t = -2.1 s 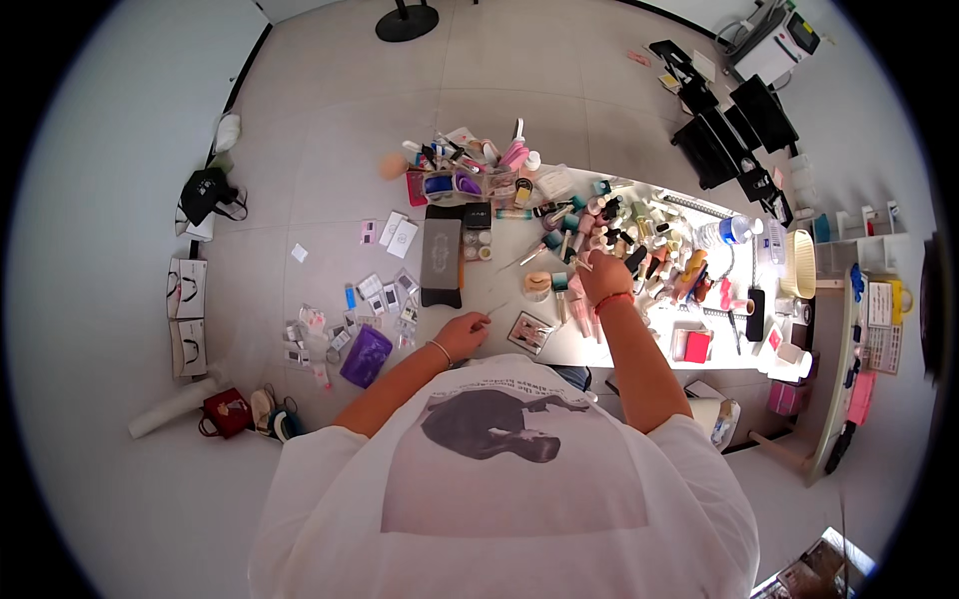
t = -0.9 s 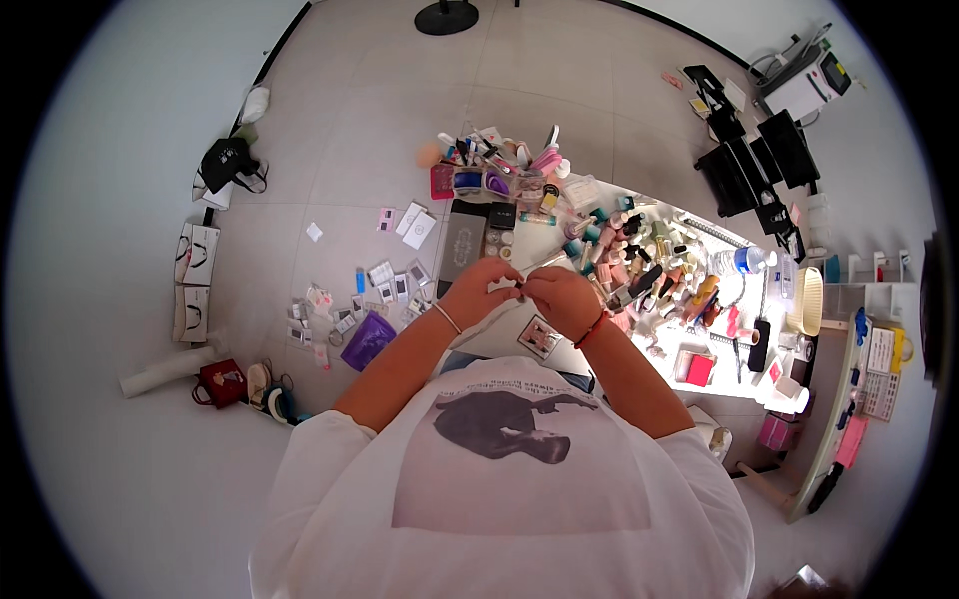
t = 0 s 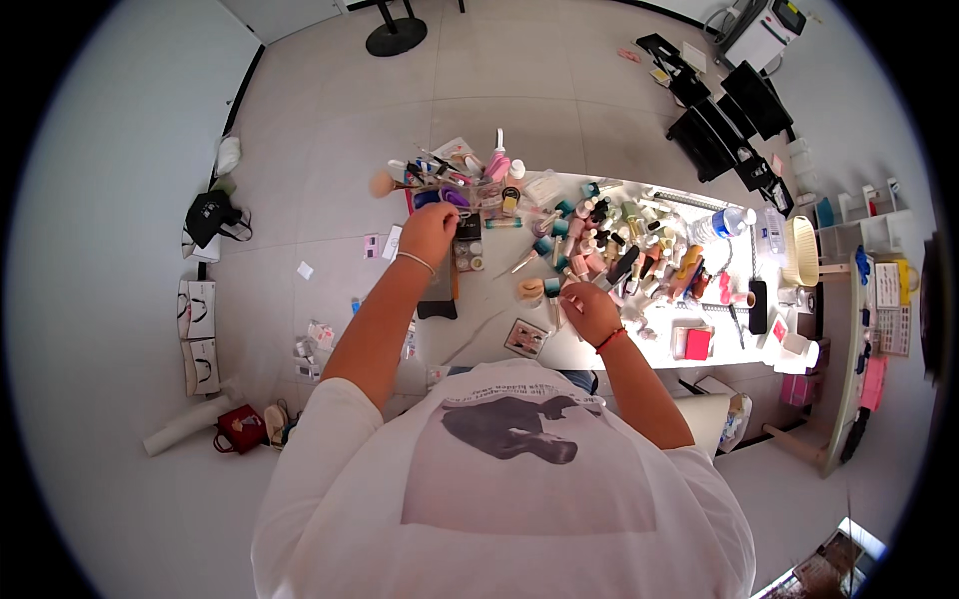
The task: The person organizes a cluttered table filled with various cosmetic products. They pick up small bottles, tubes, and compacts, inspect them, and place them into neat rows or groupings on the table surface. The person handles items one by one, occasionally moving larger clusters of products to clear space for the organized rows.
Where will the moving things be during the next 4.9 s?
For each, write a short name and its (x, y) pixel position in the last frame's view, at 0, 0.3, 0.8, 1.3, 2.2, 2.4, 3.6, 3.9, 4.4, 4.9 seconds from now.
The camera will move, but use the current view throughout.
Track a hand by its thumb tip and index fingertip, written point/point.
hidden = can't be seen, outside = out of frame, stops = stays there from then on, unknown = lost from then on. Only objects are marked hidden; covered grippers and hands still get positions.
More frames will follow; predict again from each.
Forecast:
small pink-lidded jar: hidden hidden hidden hidden (492, 297) (491, 302) (460, 249) stops
left hand: (454, 219)/(453, 214) (455, 210)/(453, 204) (455, 238)/(455, 225) (460, 302)/(462, 292) (494, 313)/(487, 289) (492, 317)/(485, 294) (463, 255)/(455, 240) (474, 277)/(470, 277) (467, 310)/(470, 303) (488, 286)/(492, 280)
right hand: (565, 303)/(565, 295) (581, 291)/(580, 286) (551, 236)/(547, 232) (538, 232)/(536, 226) (509, 304)/(499, 284) (507, 308)/(498, 290) (557, 276)/(556, 269) (544, 230)/(540, 219) (550, 199)/(546, 193) (549, 212)/(537, 186)

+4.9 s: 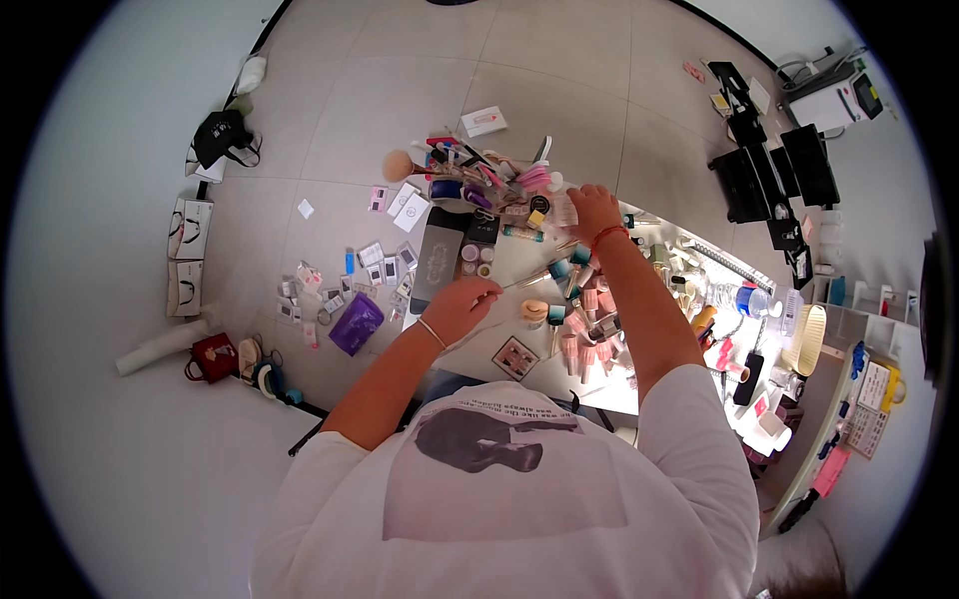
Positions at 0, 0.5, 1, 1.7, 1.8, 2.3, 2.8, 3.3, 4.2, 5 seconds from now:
clear plastic box: (566, 208) (569, 221) (515, 300) (475, 305) (477, 306) (504, 314) (508, 331) (525, 259) (516, 261) (516, 261)
clear box with pink contents: hidden hidden (563, 218) (567, 213) (570, 214) (515, 310) (511, 325) (527, 254) (517, 257) (517, 257)
small cream-lidded jar: hidden hidden hidden hidden hidden hidden hidden hidden (548, 228) (497, 224)
left hand: (491, 299)/(497, 293) (500, 301)/(504, 290) (501, 303)/(496, 290) (478, 314)/(475, 302) (479, 310)/(477, 298) (495, 303)/(501, 286) (494, 325)/(499, 299) (465, 309)/(468, 297) (467, 310)/(472, 300) (504, 238)/(500, 223)
right hand: (575, 227)/(571, 196) (572, 238)/(575, 201) (534, 289)/(543, 260) (575, 223)/(575, 206) (576, 223)/(577, 206) (531, 327)/(528, 305) (516, 336)/(528, 302) (532, 260)/(558, 244) (546, 238)/(546, 226) (553, 285)/(558, 266)

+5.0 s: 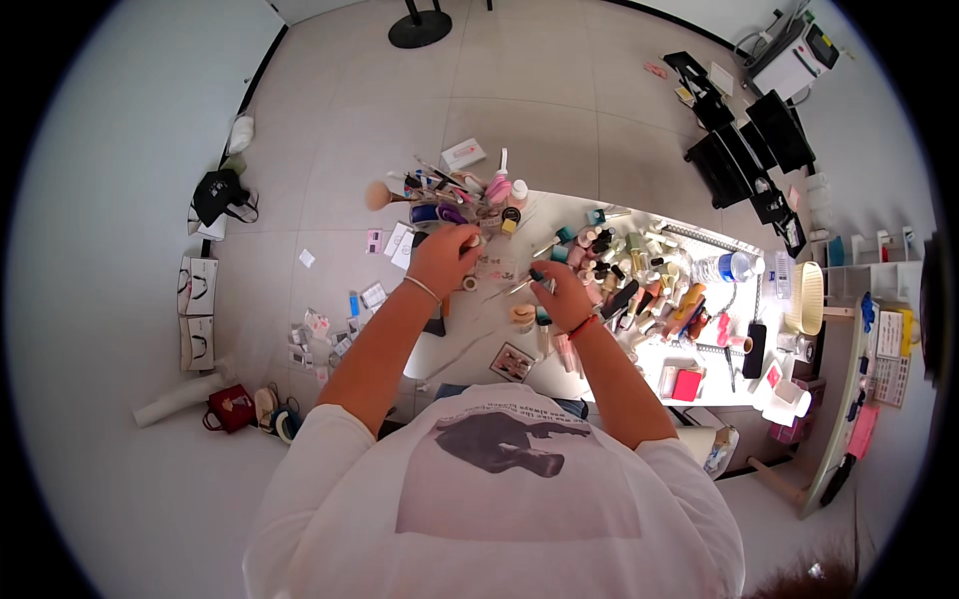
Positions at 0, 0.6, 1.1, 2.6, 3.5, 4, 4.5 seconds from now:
left hand: (479, 249)/(474, 236) (474, 244)/(478, 235) (478, 254)/(483, 238) (424, 239)/(410, 214) (441, 299)/(415, 275) (449, 312)/(417, 277) (448, 309)/(420, 279)
right hand: (534, 287)/(536, 268) (513, 247)/(510, 231) (511, 236)/(509, 230) (505, 249)/(510, 232) (500, 251)/(508, 241) (511, 282)/(512, 253) (515, 280)/(513, 246)

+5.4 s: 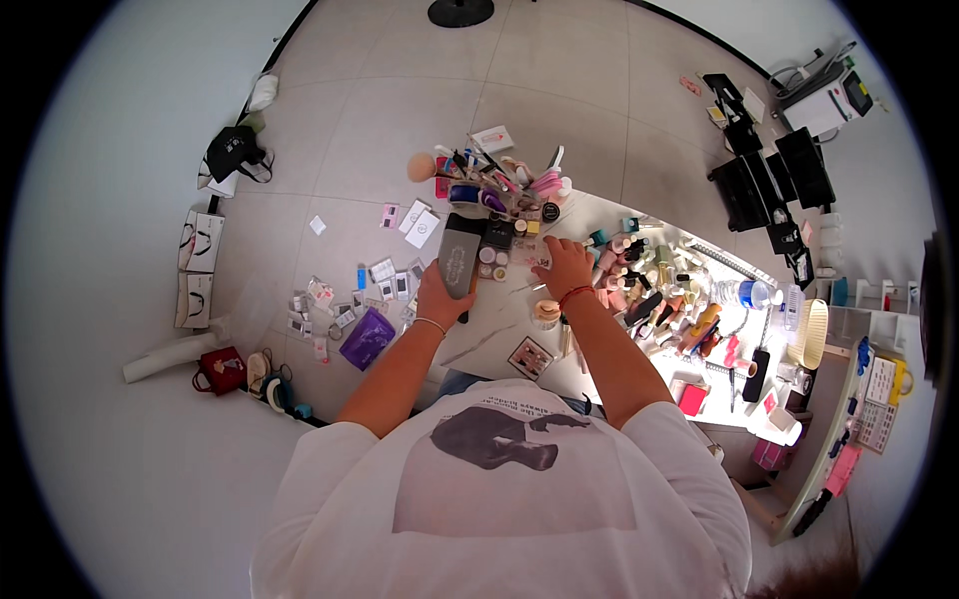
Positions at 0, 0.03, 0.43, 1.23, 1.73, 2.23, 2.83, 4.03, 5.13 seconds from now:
right hand: (538, 270)/(546, 241) (538, 270)/(546, 242) (537, 270)/(542, 237) (539, 272)/(543, 241) (540, 269)/(545, 235) (541, 273)/(545, 238) (532, 292)/(535, 274) (538, 272)/(538, 245) (537, 270)/(544, 247)

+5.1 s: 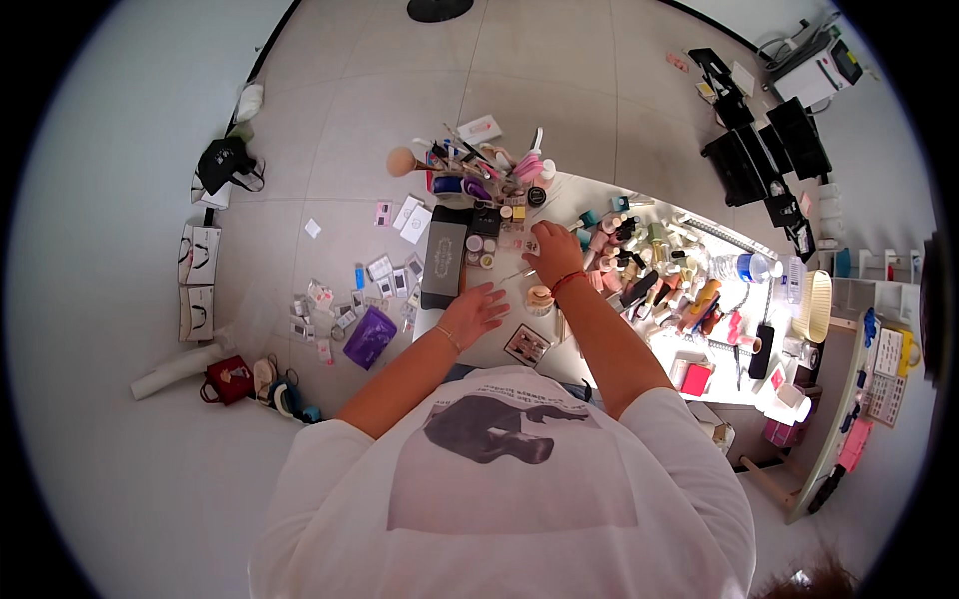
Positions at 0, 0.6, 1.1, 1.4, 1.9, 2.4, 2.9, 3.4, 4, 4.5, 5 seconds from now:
round black jar: (535, 196) (537, 196) (535, 203) (533, 214) stops
white-capped bottle: (547, 169) (547, 169) (547, 169) (547, 169) (552, 172) (543, 187) stops
round beige compact: (539, 297) (539, 297) (539, 297) (539, 297) (539, 297) (539, 297) (539, 297) (539, 297) (551, 321) (561, 342) (545, 364)
left hand: (489, 300)/(492, 285) (458, 301)/(446, 261) (456, 301)/(445, 262) (455, 302)/(445, 262) (456, 303)/(444, 263) (455, 304)/(446, 264) (456, 299)/(446, 261) (448, 292)/(447, 257) (536, 312)/(544, 286) (558, 357)/(558, 324) (535, 353)/(541, 352)
right hand: (528, 257)/(534, 232) (544, 218)/(546, 188) (547, 225)/(543, 202) (546, 233)/(541, 218) (552, 187)/(555, 159) (545, 194)/(548, 180) (572, 208)/(574, 193) (572, 338)/(571, 327) (559, 378)/(559, 368) (555, 344)/(556, 331) (544, 354)/(538, 341)

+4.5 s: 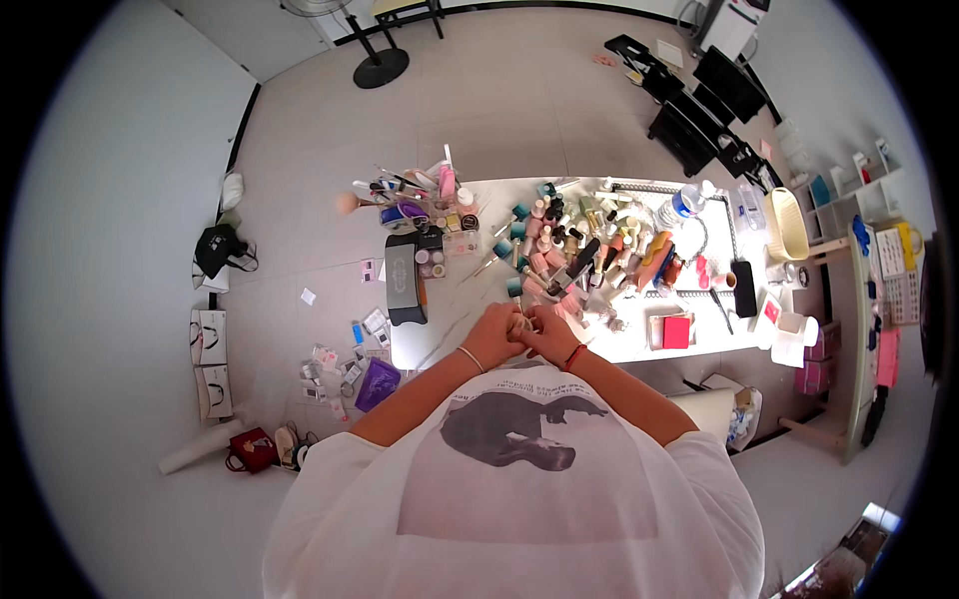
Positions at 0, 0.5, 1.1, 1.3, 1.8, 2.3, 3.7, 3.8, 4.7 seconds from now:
round beige compact: (520, 325) (514, 352) (531, 332) (538, 326) (540, 332) (543, 335) (449, 303) (444, 299) (436, 293)
round clear container: hidden (505, 352) (504, 341) (484, 334) (459, 314) (435, 294) (434, 289) (434, 289) hidden
left hand: (524, 343)/(517, 312) (503, 345)/(513, 346) (485, 339)/(488, 333) (469, 322)/(469, 319) (502, 328)/(499, 299) (465, 332)/(444, 307) (444, 302)/(450, 308) (440, 298)/(448, 304) (434, 292)/(446, 301)
right hand: (517, 330)/(519, 321) (514, 345)/(508, 336) (540, 328)/(533, 322) (547, 323)/(540, 317) (549, 329)/(544, 326) (552, 330)/(547, 328) (534, 334)/(529, 333) (535, 335)/(530, 335) (538, 339)/(536, 344)

